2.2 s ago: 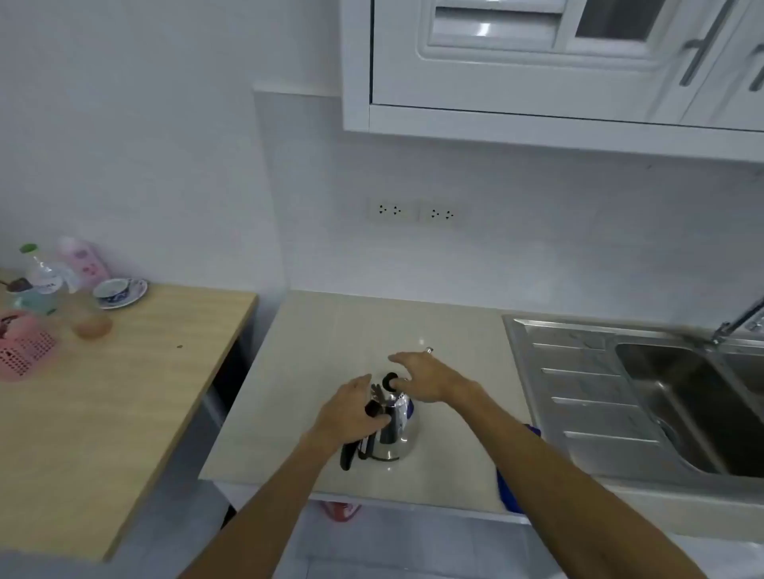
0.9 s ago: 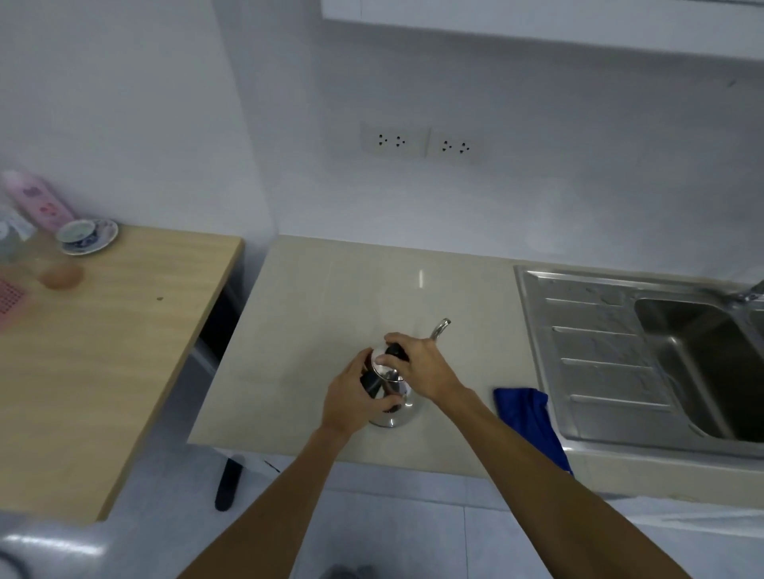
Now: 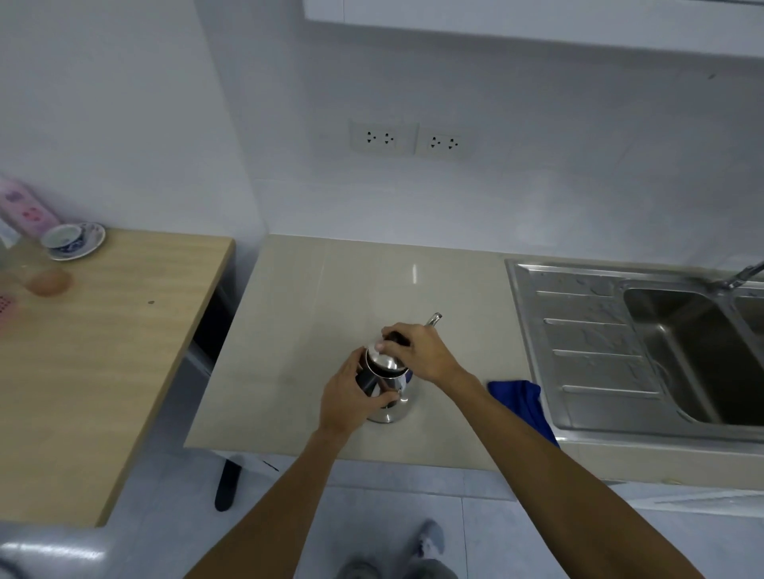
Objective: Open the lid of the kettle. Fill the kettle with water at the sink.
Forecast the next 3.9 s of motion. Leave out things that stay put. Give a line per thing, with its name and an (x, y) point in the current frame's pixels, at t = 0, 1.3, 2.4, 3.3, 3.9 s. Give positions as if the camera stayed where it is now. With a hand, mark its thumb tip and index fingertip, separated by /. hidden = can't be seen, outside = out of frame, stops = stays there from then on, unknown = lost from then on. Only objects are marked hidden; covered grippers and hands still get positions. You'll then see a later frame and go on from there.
steel gooseneck kettle: (387, 388) (395, 372) (390, 368) outside outside
steel kettle lid with black knob: (390, 349) (443, 420) stops
left hand: (402, 396)/(375, 352) (405, 386)/(369, 349) (374, 369)/(367, 403) outside outside
right hand: (376, 346)/(382, 339) (439, 423)/(440, 406) (414, 346)/(403, 357) outside outside

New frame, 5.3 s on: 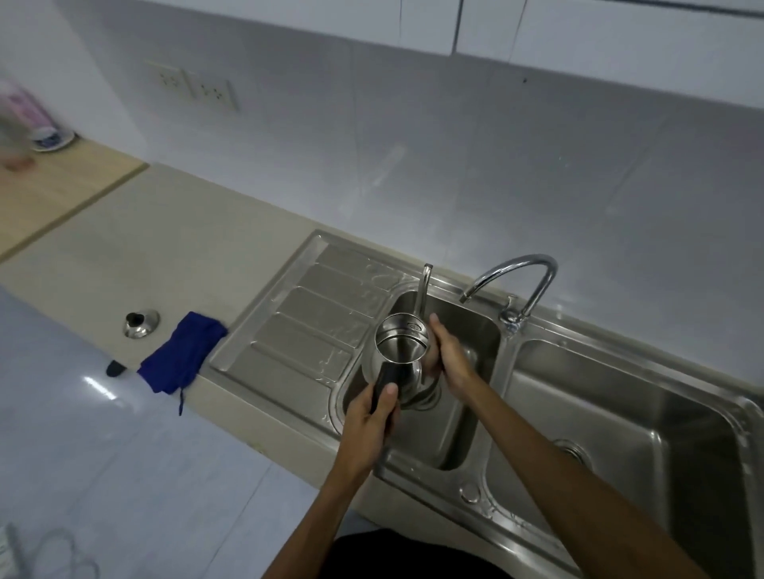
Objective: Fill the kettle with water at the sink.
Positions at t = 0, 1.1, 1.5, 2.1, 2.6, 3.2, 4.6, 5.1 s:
steel gooseneck kettle: (402, 356) (450, 320) (452, 323) (449, 331) stops
left hand: (395, 385)/(399, 408) (451, 347)/(453, 359) (454, 346)/(458, 357) (457, 355)/(458, 368) stops
right hand: (428, 316)/(414, 344) (498, 312)/(508, 285) (481, 321)/(462, 337) (478, 323)/(460, 340) (475, 322)/(459, 336) (477, 320)/(461, 335) (474, 318)/(457, 334) (472, 318)/(455, 337)

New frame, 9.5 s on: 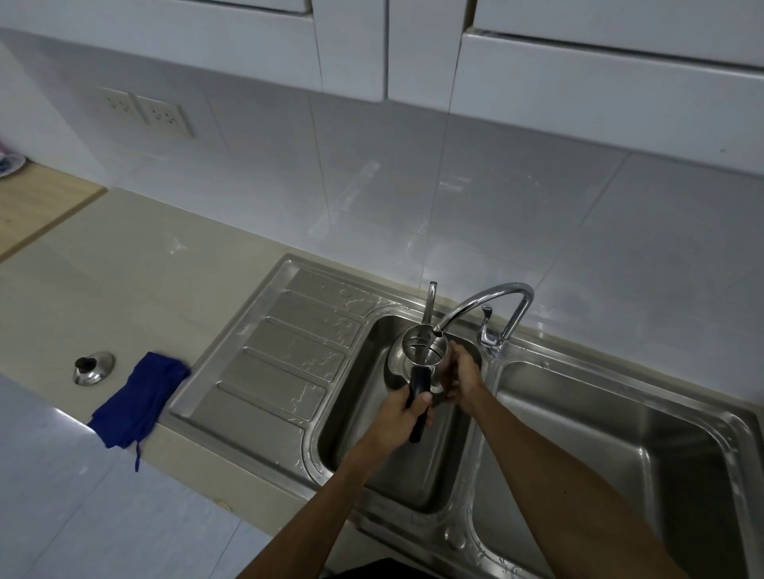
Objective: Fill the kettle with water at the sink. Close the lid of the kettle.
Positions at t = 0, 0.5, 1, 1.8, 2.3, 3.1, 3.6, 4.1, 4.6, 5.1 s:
steel gooseneck kettle: (420, 358) (419, 360) (420, 360) (422, 363) (421, 367) (421, 367) (426, 365) (425, 364) (388, 394) (259, 428)
left hand: (430, 393)/(429, 406) (429, 395)/(430, 408) (433, 395)/(432, 406) (426, 394)/(429, 411) (405, 380)/(418, 409) (400, 366)/(401, 400) (406, 361)/(405, 391) (404, 359)/(404, 392) (360, 397)/(363, 434) (215, 431)/(221, 471)
right hand: (448, 342)/(436, 358) (446, 344)/(435, 359) (446, 344)/(433, 357) (451, 351)/(436, 364) (451, 358)/(435, 374) (465, 347)/(463, 354) (475, 333)/(479, 310) (483, 343)/(483, 328) (419, 376)/(412, 386) (312, 394)/(299, 403)

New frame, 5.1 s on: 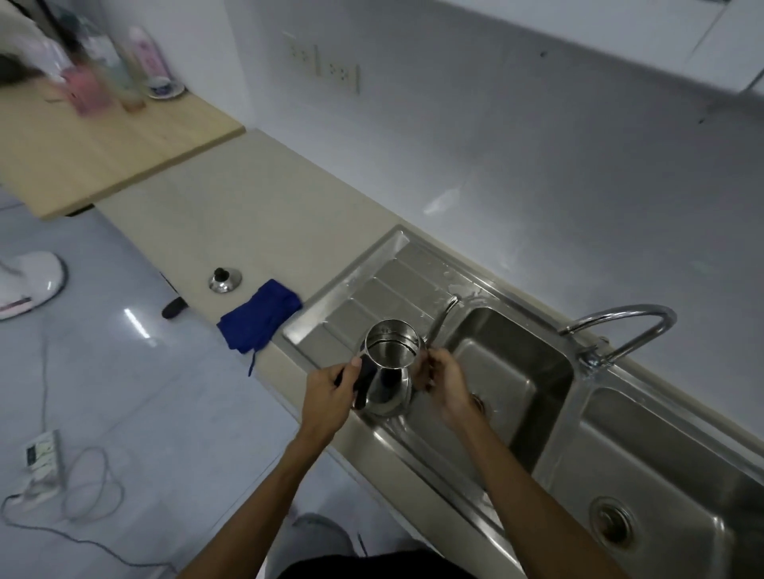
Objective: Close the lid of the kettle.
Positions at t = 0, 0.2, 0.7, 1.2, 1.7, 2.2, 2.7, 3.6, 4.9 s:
steel gooseneck kettle: (388, 368) (340, 351) (232, 281) (194, 211) (193, 189) (206, 202) (197, 193) stops
steel kettle lid with black knob: (224, 279) (224, 279) (224, 279) (224, 279) (224, 279) (224, 279) (224, 279) (222, 213) (211, 185)
left hand: (360, 357)/(360, 392) (301, 339)/(293, 372) (198, 255)/(173, 282) (154, 182)/(152, 213) (174, 167)/(161, 186) (185, 183)/(175, 200) (180, 188)/(184, 189) (190, 205)/(209, 175) (196, 204)/(213, 183)
right hand: (429, 354)/(420, 358) (384, 344)/(375, 349) (288, 283)/(273, 287) (241, 217)/(229, 221) (229, 194)/(218, 196) (244, 209)/(231, 208) (232, 223)/(242, 230) (208, 201)/(221, 193) (205, 181)/(213, 170)

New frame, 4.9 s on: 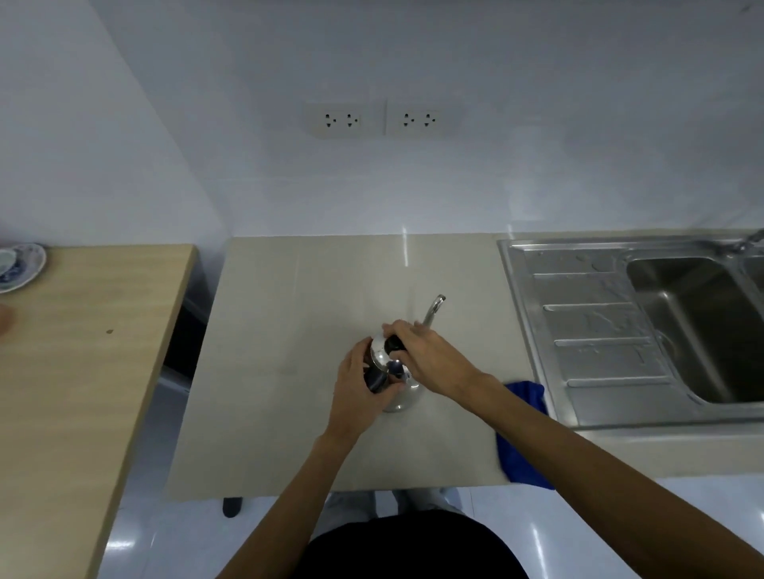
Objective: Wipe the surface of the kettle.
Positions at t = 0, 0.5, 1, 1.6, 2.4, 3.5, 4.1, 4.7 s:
steel gooseneck kettle: (392, 377) (406, 376) (412, 376) (404, 375) (403, 368) stops
blue cloth: (525, 436) (528, 423) (524, 419) (422, 375) (416, 378) (420, 382) (422, 373) (421, 381)
left hand: (407, 385)/(379, 345) (412, 366)/(404, 328) (394, 342)/(404, 335) (397, 336)/(403, 317) (395, 334)/(401, 316) stops
right hand: (397, 351)/(389, 332) (492, 432)/(502, 403) (508, 417)/(516, 396) (442, 350)/(428, 340) (435, 366)/(431, 348) (439, 363)/(432, 352) (428, 337)/(417, 328) (441, 363)/(433, 355)

